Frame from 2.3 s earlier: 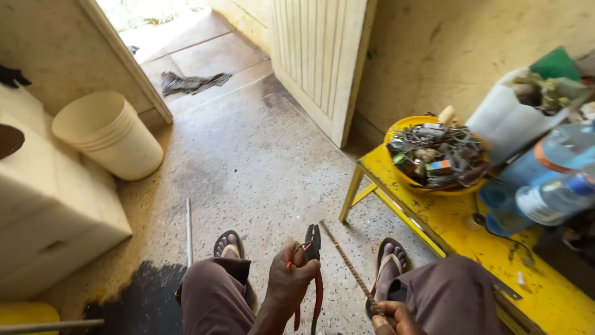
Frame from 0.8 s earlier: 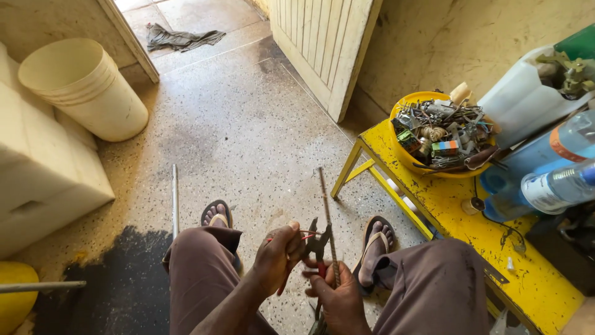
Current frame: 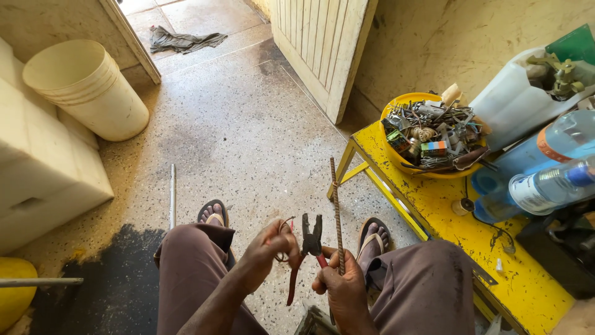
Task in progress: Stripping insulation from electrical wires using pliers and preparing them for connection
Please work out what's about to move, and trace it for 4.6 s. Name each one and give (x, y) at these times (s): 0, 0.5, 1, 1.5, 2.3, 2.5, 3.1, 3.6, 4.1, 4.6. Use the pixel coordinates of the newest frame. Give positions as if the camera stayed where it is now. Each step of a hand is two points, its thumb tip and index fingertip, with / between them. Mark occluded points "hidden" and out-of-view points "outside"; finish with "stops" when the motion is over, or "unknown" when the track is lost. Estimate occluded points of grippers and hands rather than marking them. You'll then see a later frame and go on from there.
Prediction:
red-handled pliers: (311, 249) (315, 249) (315, 249) (313, 252) (311, 251) (309, 246) (377, 250) (436, 293) (460, 305) (426, 324)
short red wire: (282, 234) (291, 248) (282, 247) (288, 246) (292, 257) (285, 248) (326, 246) (395, 266) (419, 273) (386, 297)
rusty ribbed metal rod: (338, 233) (339, 235) (337, 230) (329, 225) (332, 232) (333, 221) (408, 217) (565, 320) outside outside
left hand: (287, 235)/(289, 250) (302, 246)/(301, 226) (295, 238)/(301, 244) (300, 235)/(298, 243) (304, 242)/(298, 249) (303, 234)/(300, 243) (361, 246)/(368, 245) (435, 272)/(434, 284) (457, 282)/(452, 294) (426, 302)/(423, 315)
right hand: (321, 274)/(332, 267) (313, 254)/(328, 253) (315, 257)/(324, 250) (314, 259)/(318, 251) (315, 261)/(322, 255) (316, 252)/(322, 251) (397, 248)/(384, 256) outside outside outside

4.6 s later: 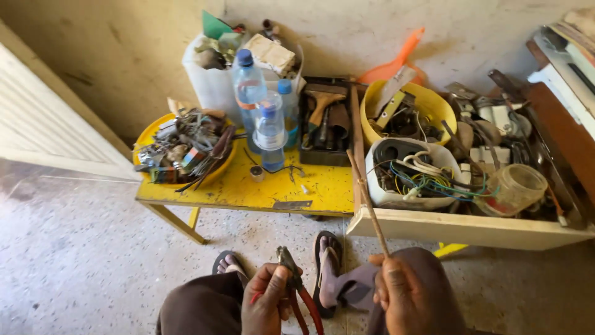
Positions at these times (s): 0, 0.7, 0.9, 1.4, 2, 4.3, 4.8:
red-handled pliers: (294, 281) (316, 296) (317, 296) (346, 296) (340, 299) (410, 290) (404, 295)
short red wire: (256, 297) (278, 310) (286, 308) (305, 304) (298, 308) (364, 294) (355, 300)
rusty ribbed metal rod: (377, 225) (393, 236) (423, 214) (420, 217) (422, 210) stops
left hand: (281, 268)/(288, 277) (307, 280)/(311, 292) (308, 286)/(312, 295) (336, 279)/(339, 290) (330, 283)/(333, 298) (396, 272)/(398, 288) (388, 276)/(390, 291)
right hand: (392, 264)/(369, 264) (406, 257)/(401, 254) (433, 229)/(432, 214) (443, 229)/(436, 217) (441, 214)/(439, 212) unknown

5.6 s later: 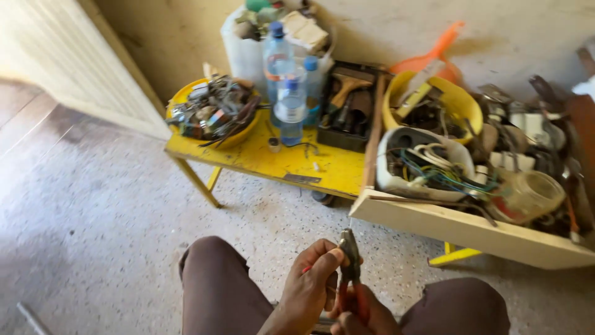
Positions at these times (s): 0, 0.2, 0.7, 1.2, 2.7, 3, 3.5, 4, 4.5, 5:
red-handled pliers: (351, 268) (355, 267) (350, 278) (348, 279) (340, 282) (339, 282) (341, 282) (343, 285) (341, 281) (338, 281)
short red wire: (307, 269) (302, 270) (310, 283) (315, 286) (306, 279) (302, 281) (298, 282) (283, 269) (312, 312) (304, 313)
left hand: (338, 251)/(339, 264) (323, 250)/(331, 254) (329, 264)/(332, 273) (331, 269)/(333, 276) (319, 272)/(314, 291) (319, 270)/(318, 288) (322, 271)/(327, 288) (331, 271)/(327, 281) (328, 272)/(323, 277) (323, 275)/(324, 280)
right hand: (342, 304)/(335, 297) (358, 298)/(348, 286) (357, 309)/(353, 276) (352, 308)/(344, 278) (348, 320)/(339, 278) (347, 318)/(336, 277) (347, 318)/(332, 282) (338, 328)/(326, 298) (342, 330)/(328, 295) (343, 318)/(329, 295)

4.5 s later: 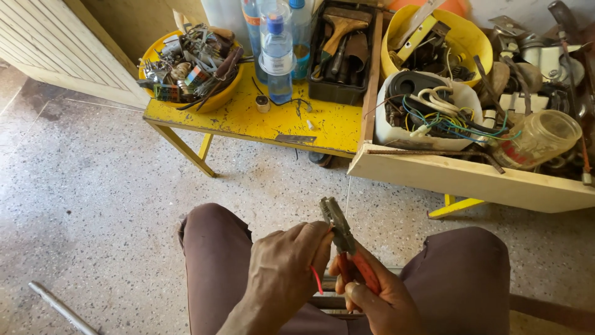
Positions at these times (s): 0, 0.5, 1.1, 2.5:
short red wire: (316, 275) (308, 277) (306, 254) (304, 249)
right hand: (349, 289)/(332, 256) (348, 278)/(333, 256) (350, 278)/(338, 243) (352, 273)/(339, 252)

